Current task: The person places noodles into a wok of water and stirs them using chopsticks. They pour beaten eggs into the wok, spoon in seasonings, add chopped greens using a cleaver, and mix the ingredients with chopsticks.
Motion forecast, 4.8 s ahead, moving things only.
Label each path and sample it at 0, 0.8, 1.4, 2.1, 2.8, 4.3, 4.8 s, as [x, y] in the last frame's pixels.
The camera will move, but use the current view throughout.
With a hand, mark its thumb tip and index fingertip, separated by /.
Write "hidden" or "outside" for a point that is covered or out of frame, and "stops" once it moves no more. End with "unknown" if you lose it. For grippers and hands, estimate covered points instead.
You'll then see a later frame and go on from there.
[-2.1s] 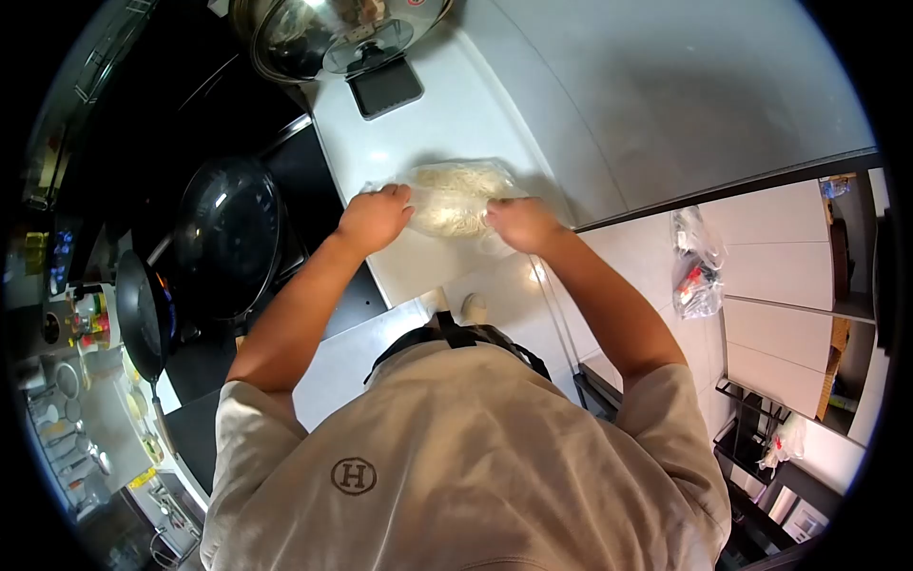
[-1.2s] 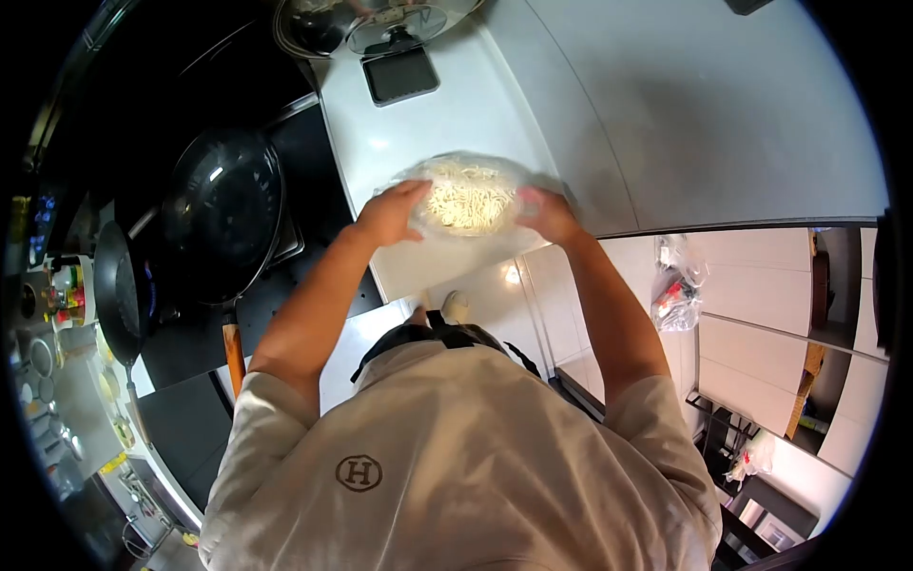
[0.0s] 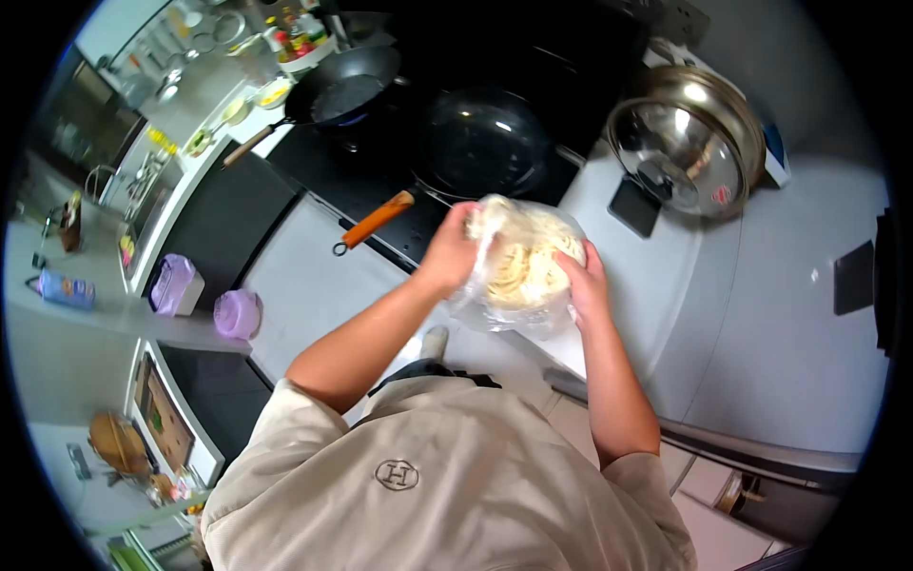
clear plastic bag of noodles: [522, 266] [361, 204] [375, 210] [360, 200] [378, 208] [365, 198] [365, 198]
handful of white noodles: hidden hidden hidden [369, 184] [352, 142] [347, 51] [350, 107]
left hand: [501, 237]/[485, 212] [325, 178]/[328, 169] [328, 202]/[335, 185] [309, 180]/[306, 164] [343, 178]/[352, 161] [303, 45]/[310, 44] [309, 58]/[317, 54]
right hand: [556, 252]/[565, 236] [353, 180]/[373, 165] [359, 196]/[361, 197] [345, 171]/[345, 157] [306, 123]/[313, 113] [312, 33]/[320, 27] [330, 79]/[336, 75]

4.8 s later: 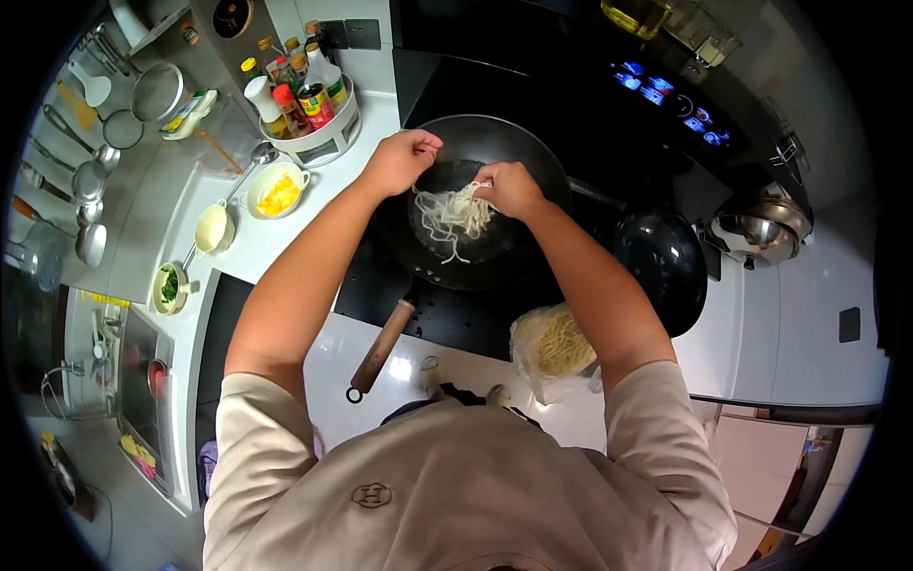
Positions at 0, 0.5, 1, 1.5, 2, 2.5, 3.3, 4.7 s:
clear plastic bag of noodles: [556, 348] [556, 348] [556, 348] [564, 347] [546, 342] [587, 370] [748, 385] [710, 385]
left hand: [431, 156]/[436, 146] [424, 183]/[426, 179] [453, 203]/[458, 190] [567, 340]/[570, 322] [522, 362]/[508, 369] [621, 352]/[634, 349] [789, 370]/[784, 362] [731, 357]/[729, 362]
right hand: [477, 195]/[478, 186] [485, 169]/[481, 167] [507, 211]/[496, 197] [617, 326]/[621, 333] [597, 361]/[606, 321] [678, 346]/[674, 304] [790, 363]/[817, 341] [735, 364]/[739, 351]

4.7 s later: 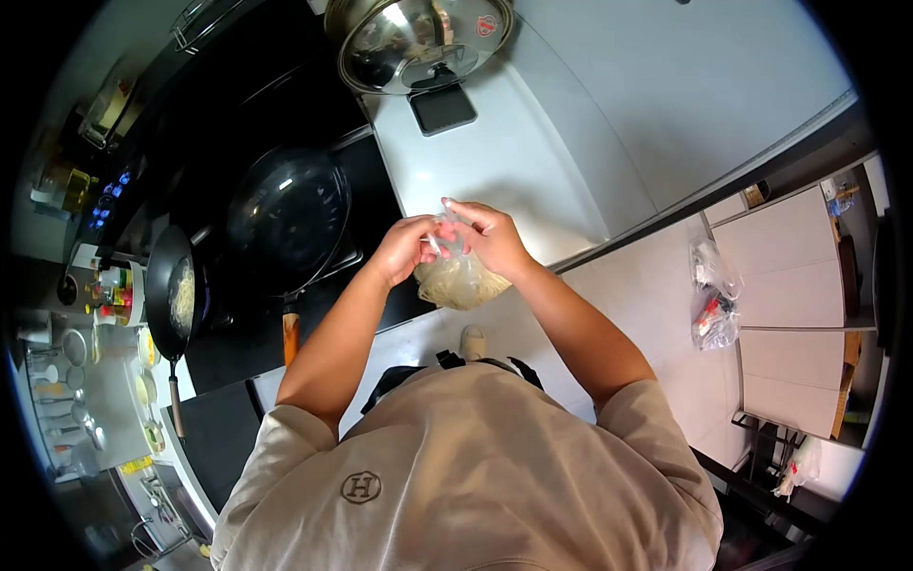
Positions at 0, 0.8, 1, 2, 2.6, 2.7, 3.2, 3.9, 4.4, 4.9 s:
clear plastic bag of noodles: [462, 274] [464, 267] [467, 267] [475, 181] [492, 179] stops
left hand: [435, 224]/[449, 229] [464, 215]/[464, 224] [476, 212]/[467, 227] [413, 182]/[422, 183] [206, 487]/[210, 478] [211, 511]/[214, 504] outside/[252, 568] outside outside outside
right hand: [461, 223]/[444, 204] [465, 216]/[459, 207] [471, 211]/[470, 207] [474, 180]/[478, 167] [195, 409]/[198, 405] [194, 450]/[180, 449] [219, 547]/[219, 539] outside outside outside

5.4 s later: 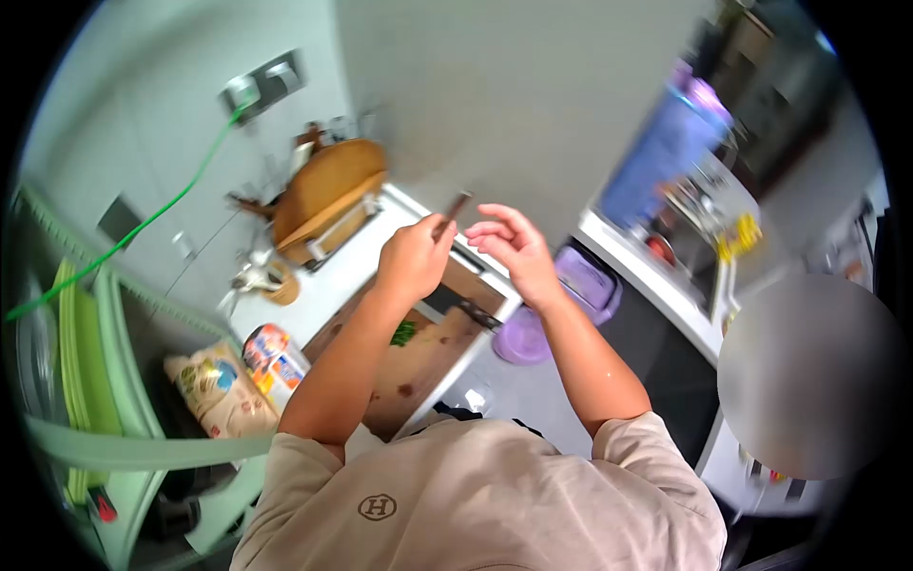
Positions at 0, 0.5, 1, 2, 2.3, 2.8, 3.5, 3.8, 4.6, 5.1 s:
pair of brown wooden chopsticks: [449, 216] [730, 444] outside outside outside outside outside outside outside outside
left hand: [452, 228]/[446, 234] [731, 416]/[733, 425] [714, 539]/[723, 524] [712, 530]/[713, 521] stops
right hand: [481, 240]/[480, 207] [742, 473]/[744, 460] outside outside stops

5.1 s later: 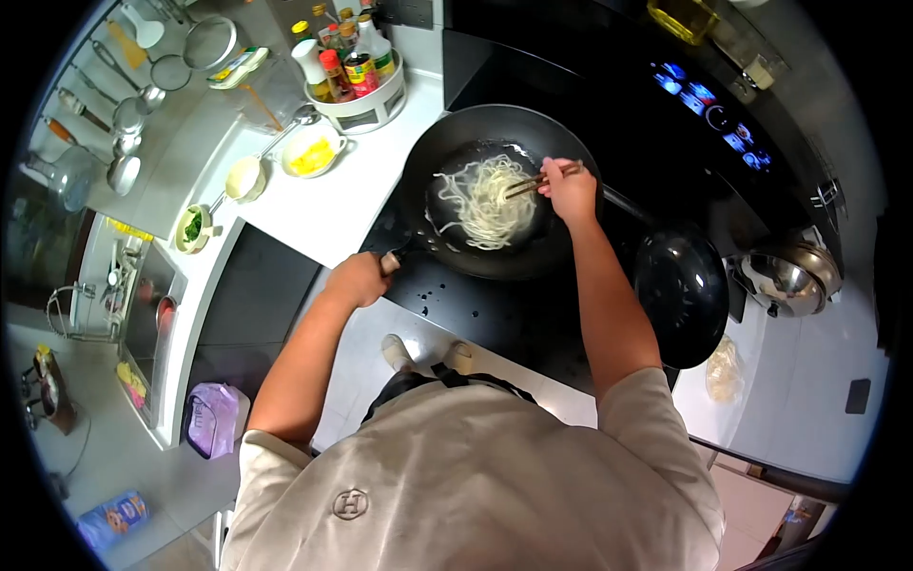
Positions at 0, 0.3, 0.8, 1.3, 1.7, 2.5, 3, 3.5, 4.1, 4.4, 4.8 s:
handful of white noodles: [488, 201] [482, 204] [503, 205] [495, 205] [497, 196] [489, 206] [490, 197] [495, 198] [462, 203] [486, 197] [464, 199]
black wok with brown wooden handle: [499, 191] [496, 192] [501, 192] [503, 192] [501, 192] [501, 192] [503, 192] [492, 184] [483, 179] stops
pair of brown wooden chopsticks: [542, 180] [549, 179] [583, 188] [527, 185] [534, 195] [539, 187] [529, 193] [568, 206] [514, 192] [541, 204] [556, 210]
left hand: [385, 280]/[378, 275] [386, 280]/[377, 275] [389, 283]/[377, 276] [389, 282]/[378, 274] [388, 284]/[377, 277] [389, 285]/[378, 279] [388, 281]/[377, 272] [366, 253]/[360, 245] [363, 233]/[360, 227] [361, 232]/[360, 225] [362, 241]/[360, 233]
right hand: [545, 161]/[542, 170] [554, 153]/[549, 167] [584, 167]/[581, 181] [523, 172]/[520, 178] [539, 172]/[536, 181] [538, 166]/[538, 177] [528, 173]/[525, 183] [573, 185]/[567, 196] [527, 171]/[518, 184] [549, 189]/[546, 197] [573, 192]/[566, 202]

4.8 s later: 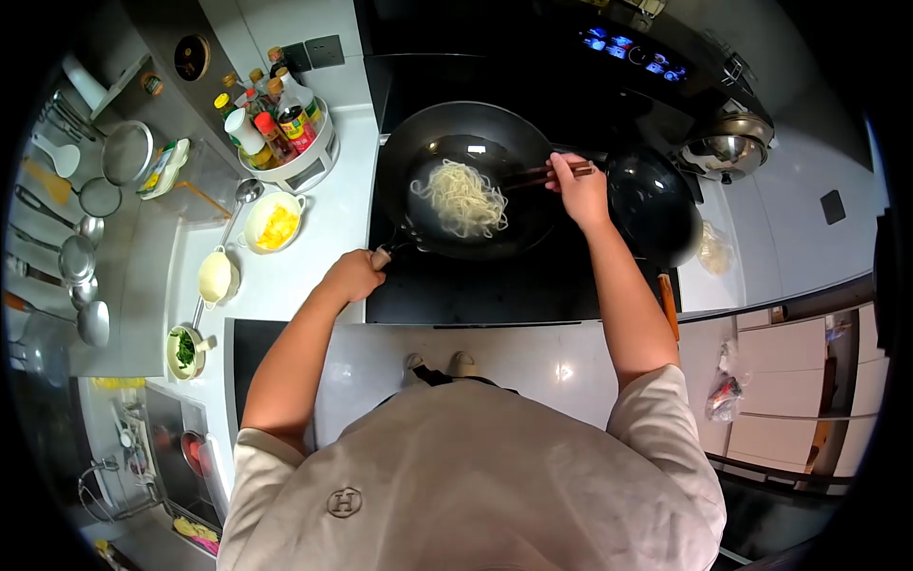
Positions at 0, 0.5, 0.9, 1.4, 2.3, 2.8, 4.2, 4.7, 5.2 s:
handful of white noodles: [464, 198] [472, 181] [464, 199] [475, 187] [459, 202] [454, 203] [474, 190] stops
pair of brown wooden chopsticks: [545, 176] [513, 191] [495, 182] [523, 173] [499, 178] [489, 165] [568, 189] [363, 199] [268, 209]
left hand: [382, 277]/[373, 272] [384, 279]/[376, 275] [385, 279]/[373, 276] [388, 279]/[375, 276] [386, 279]/[375, 277] [385, 280]/[375, 275] [402, 277]/[380, 270] [285, 267]/[289, 264] [269, 248]/[275, 248]
right hand: [553, 155]/[548, 166] [510, 173]/[509, 181] [496, 163]/[493, 173] [521, 152]/[521, 164] [492, 166]/[491, 165] [501, 142]/[491, 154] [553, 177]/[552, 177] [370, 183]/[364, 191] [269, 193]/[271, 202]

